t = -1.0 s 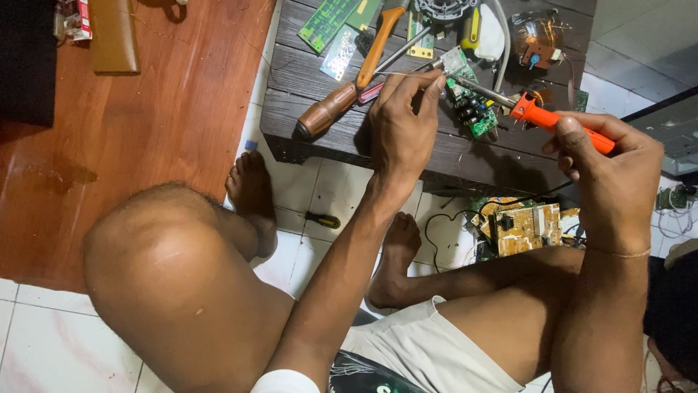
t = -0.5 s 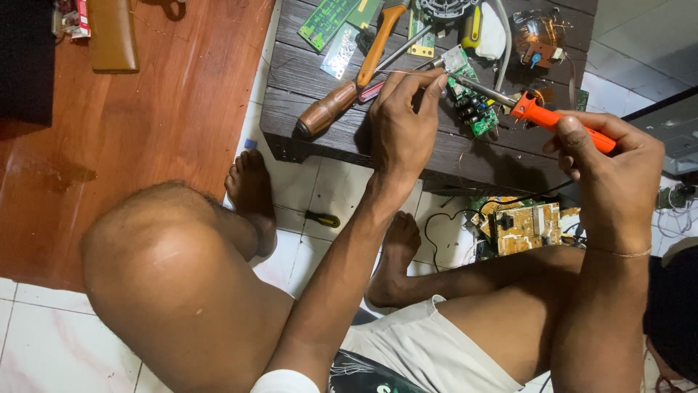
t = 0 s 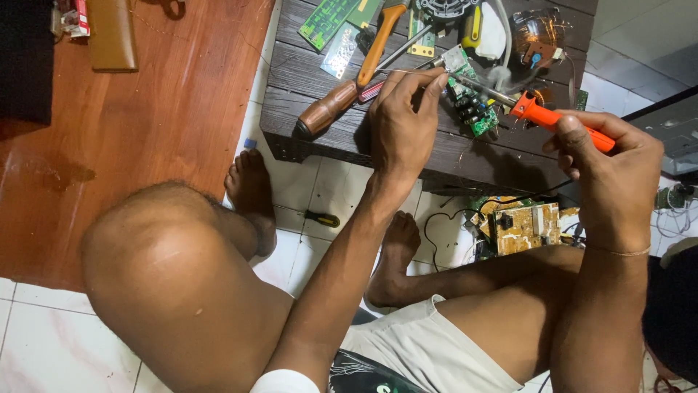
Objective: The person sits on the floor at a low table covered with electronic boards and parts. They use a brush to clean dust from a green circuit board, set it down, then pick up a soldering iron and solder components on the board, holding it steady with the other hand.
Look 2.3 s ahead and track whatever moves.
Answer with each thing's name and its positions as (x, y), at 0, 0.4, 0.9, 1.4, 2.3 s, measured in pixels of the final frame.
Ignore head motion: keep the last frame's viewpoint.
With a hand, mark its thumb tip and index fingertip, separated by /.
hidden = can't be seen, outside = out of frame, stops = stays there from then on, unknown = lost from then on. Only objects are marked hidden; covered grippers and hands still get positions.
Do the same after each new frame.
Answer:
right hand: (562, 121)/(560, 117) (566, 123)/(561, 119) (563, 124)/(560, 117) (557, 119)/(558, 109) (540, 124)/(553, 106)

